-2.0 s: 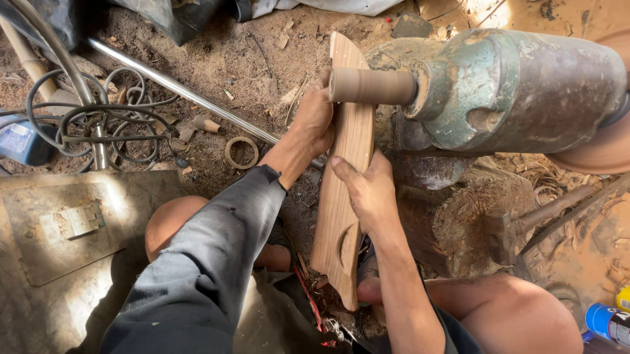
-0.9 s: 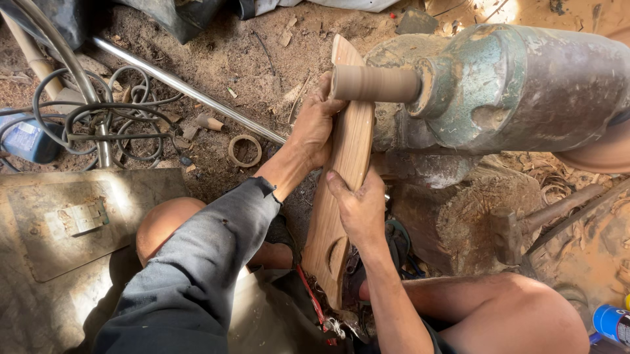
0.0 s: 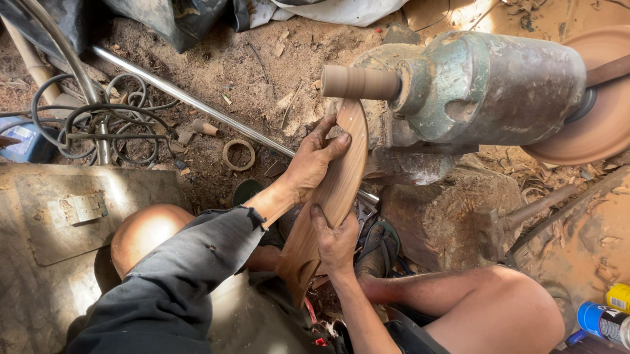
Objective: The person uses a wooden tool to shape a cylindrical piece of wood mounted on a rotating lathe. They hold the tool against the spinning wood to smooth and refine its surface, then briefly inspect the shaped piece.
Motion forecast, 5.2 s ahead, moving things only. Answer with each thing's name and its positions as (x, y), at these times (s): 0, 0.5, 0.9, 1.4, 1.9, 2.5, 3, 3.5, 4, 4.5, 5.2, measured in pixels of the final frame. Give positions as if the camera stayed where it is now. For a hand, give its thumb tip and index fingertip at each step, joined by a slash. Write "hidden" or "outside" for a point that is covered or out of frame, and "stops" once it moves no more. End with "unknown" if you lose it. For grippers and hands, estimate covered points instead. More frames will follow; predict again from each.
curved wooden knife sheath: (333, 195) (335, 206) (336, 194) (339, 143) (335, 121) (340, 199) (345, 138) (345, 101) (344, 157) (334, 197) (366, 233)
left hand: (347, 137)/(338, 115) (360, 160)/(352, 131) (354, 137)/(339, 114) (322, 55)/(311, 48) (322, 40)/(318, 33) (341, 130)/(342, 111) (335, 52)/(335, 45) (323, 18)/(328, 17) (344, 82)/(341, 63) (341, 125)/(344, 110) (373, 188)/(368, 170)
right hand: (315, 209)/(321, 199) (314, 220)/(318, 217) (319, 209)/(322, 202) (329, 158)/(333, 136) (321, 145)/(333, 122) (320, 231)/(333, 205) (329, 147)/(340, 135) (331, 120)/(335, 114) (327, 186)/(334, 183) (314, 232)/(316, 221) (340, 279)/(340, 256)

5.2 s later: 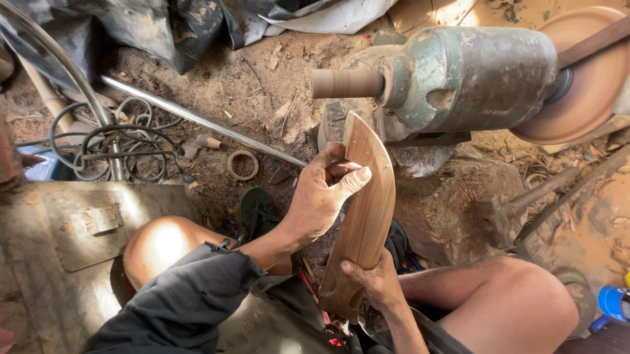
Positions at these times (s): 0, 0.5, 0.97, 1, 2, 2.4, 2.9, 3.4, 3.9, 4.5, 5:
curved wooden knife sheath: (366, 218) (336, 224) (303, 179) (308, 178) (347, 93) (334, 55) (331, 39) (335, 52) (340, 106) (342, 154) (345, 96)
left hand: (367, 171)/(361, 156) (285, 144)/(298, 137) (261, 107)/(286, 119) (262, 105)/(287, 117) (332, 85)/(347, 92) (318, 48)/(334, 56) (321, 37)/(325, 52) (321, 53)/(343, 69) (323, 113)/(330, 111) (330, 168)/(345, 178) (332, 108)/(338, 107)
right hand: (345, 267)/(345, 246) (348, 261)/(342, 220) (341, 211)/(316, 231) (343, 209)/(315, 227) (366, 126)/(339, 151) (352, 91)/(332, 111) (348, 75)/(332, 91) (356, 96)/(333, 118) (362, 169)/(334, 197) (366, 230)/(333, 259) (369, 160)/(338, 189)

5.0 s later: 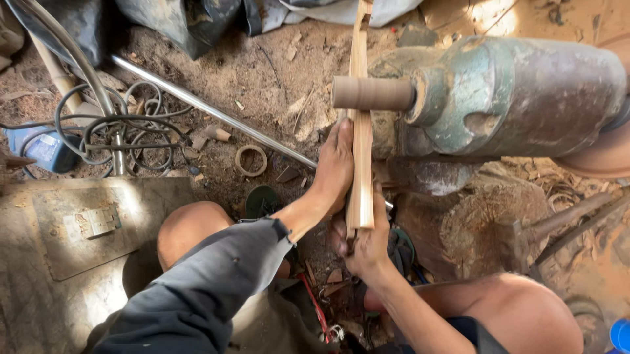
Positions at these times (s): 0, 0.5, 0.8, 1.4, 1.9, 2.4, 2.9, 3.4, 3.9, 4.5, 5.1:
curved wooden knife sheath: (361, 118) (354, 59) (358, 40) (355, 117) (356, 175) (337, 136) (336, 77) (331, 49) (335, 77) (340, 146) (347, 190)
left hand: (346, 130)/(353, 126) (340, 58)/(358, 66) (347, 38)/(358, 53) (338, 121)/(352, 120) (339, 188)/(353, 191) (325, 133)/(309, 128) (325, 80)/(313, 83) (323, 50)/(314, 53) (323, 81)/(311, 75) (332, 173)/(318, 150) (345, 222)/(337, 207)
right hand: (382, 190)/(346, 218) (372, 109)/(349, 130) (366, 100)/(352, 112) (376, 183)/(341, 206) (373, 256)/(336, 281) (326, 246)/(339, 214) (326, 165)/(324, 160) (325, 123)/(324, 121) (323, 171)/(334, 185) (323, 268)/(327, 256) (354, 320)/(361, 288)

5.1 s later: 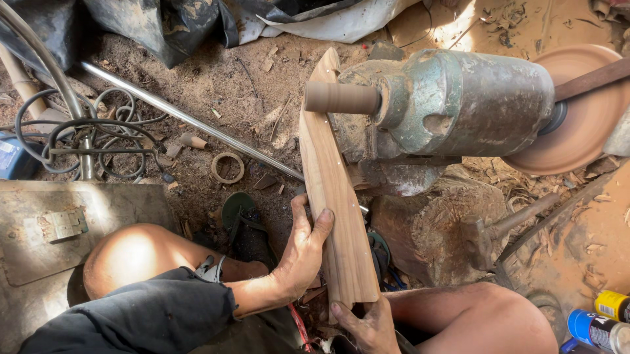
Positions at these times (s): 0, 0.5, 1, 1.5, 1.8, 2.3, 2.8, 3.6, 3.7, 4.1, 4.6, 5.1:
curved wooden knife sheath: (329, 182) (327, 153) (310, 73) (308, 45) (307, 58) (324, 124) (326, 165) (313, 47) (312, 49) (321, 77) (328, 153) (328, 110)
left hand: (327, 210)/(320, 197) (319, 180)/(309, 164) (295, 81)/(294, 77) (291, 44)/(290, 38) (293, 65)/(295, 65) (311, 149)/(305, 134) (310, 186)/(315, 187) (299, 54)/(308, 58) (299, 56)/(308, 60) (308, 90)/(314, 93) (316, 169)/(329, 175) (316, 117)/(351, 131)
right hand: (336, 307)/(343, 278) (329, 273)/(333, 251) (307, 162)/(308, 162) (301, 117)/(301, 111) (304, 147)/(307, 154) (314, 241)/(307, 237) (324, 281)/(328, 264) (315, 127)/(317, 127) (316, 126)/(317, 127) (321, 176)/(322, 181) (324, 267)/(345, 235) (356, 180)/(336, 189)

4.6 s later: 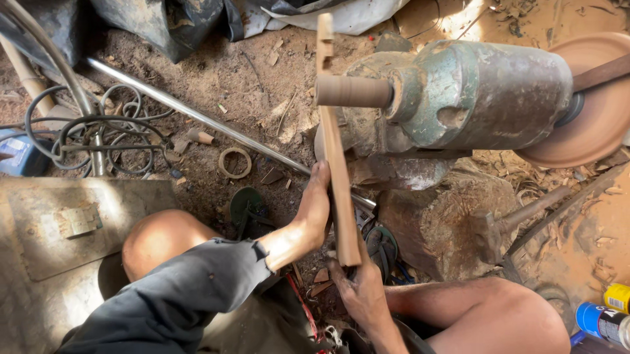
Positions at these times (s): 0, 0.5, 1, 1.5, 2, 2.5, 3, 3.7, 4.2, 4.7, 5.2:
curved wooden knife sheath: (334, 148) (333, 104) (335, 55) (336, 49) (335, 66) (342, 117) (346, 172) (351, 110) (337, 56) (332, 56) (338, 131)
left hand: (322, 164)/(335, 170) (321, 112)/(356, 125) (318, 54)/(350, 67) (319, 44)/(348, 52) (318, 64)/(349, 80) (326, 123)/(370, 137) (324, 182)/(367, 199) (333, 115)/(369, 133) (321, 53)/(345, 71) (315, 47)/(338, 62) (328, 89)/(353, 107)
right hand: (332, 262)/(351, 230) (363, 175)/(342, 184) (355, 119)/(344, 126) (356, 108)/(344, 109) (366, 130)/(345, 136) (370, 199)/(350, 200) (372, 271)/(349, 256) (373, 190)/(352, 191) (353, 127)/(345, 123) (350, 129)/(338, 115) (361, 219)/(339, 216)

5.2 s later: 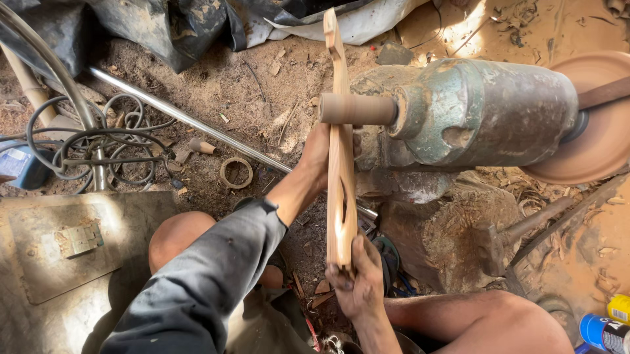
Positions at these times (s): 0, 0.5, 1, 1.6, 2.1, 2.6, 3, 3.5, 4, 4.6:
curved wooden knife sheath: (341, 148) (343, 198) (344, 255) (347, 247) (346, 246) (348, 243) (349, 230) (349, 223) (345, 244) (354, 232)
left hand: (331, 105)/(356, 122) (326, 156)/(356, 180) (322, 159)/(329, 151) (339, 146)/(347, 149) (339, 147)/(351, 148) (342, 146)/(352, 148) (336, 129)/(346, 126) (336, 119)/(345, 124) (339, 145)/(354, 142) (334, 128)/(357, 131)
right hand: (364, 237)/(342, 233) (368, 302)/(344, 278) (364, 251)/(352, 224) (352, 232)/(352, 207) (350, 233)/(354, 203) (354, 231)/(357, 203) (353, 209)/(348, 188) (353, 200)/(350, 178) (348, 229)/(352, 204) (349, 217)/(355, 196)

